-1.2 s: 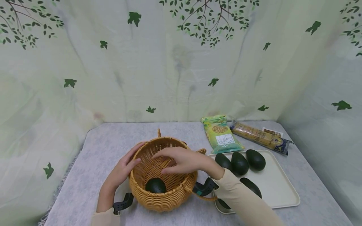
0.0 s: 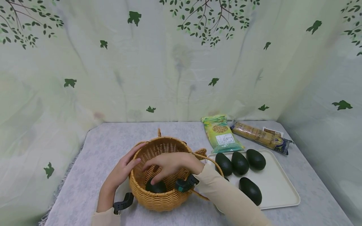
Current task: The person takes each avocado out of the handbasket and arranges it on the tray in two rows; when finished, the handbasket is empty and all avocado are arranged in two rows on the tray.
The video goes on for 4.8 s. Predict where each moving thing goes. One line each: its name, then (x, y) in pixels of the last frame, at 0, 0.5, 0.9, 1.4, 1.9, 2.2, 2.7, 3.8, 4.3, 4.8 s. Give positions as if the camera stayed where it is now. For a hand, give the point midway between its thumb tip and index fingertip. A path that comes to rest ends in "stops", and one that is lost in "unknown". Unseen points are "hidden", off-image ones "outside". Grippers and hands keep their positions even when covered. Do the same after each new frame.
dark green avocado: (156, 186) (156, 186) (157, 185) (160, 184) (164, 184) (163, 185) (162, 179) (162, 178) (162, 178) (159, 174)
right hand: (141, 177) (144, 180) (148, 178) (150, 180) (152, 184) (153, 185) (151, 175) (151, 177) (151, 176) (149, 172)

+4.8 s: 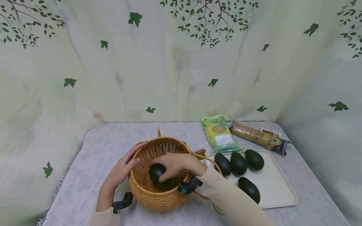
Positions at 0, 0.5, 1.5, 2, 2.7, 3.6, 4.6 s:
dark green avocado: (159, 174) (158, 169) (174, 162) (192, 163) (216, 164) (246, 169) (266, 183)
right hand: (149, 172) (148, 168) (166, 159) (185, 158) (209, 159) (240, 162) (258, 176)

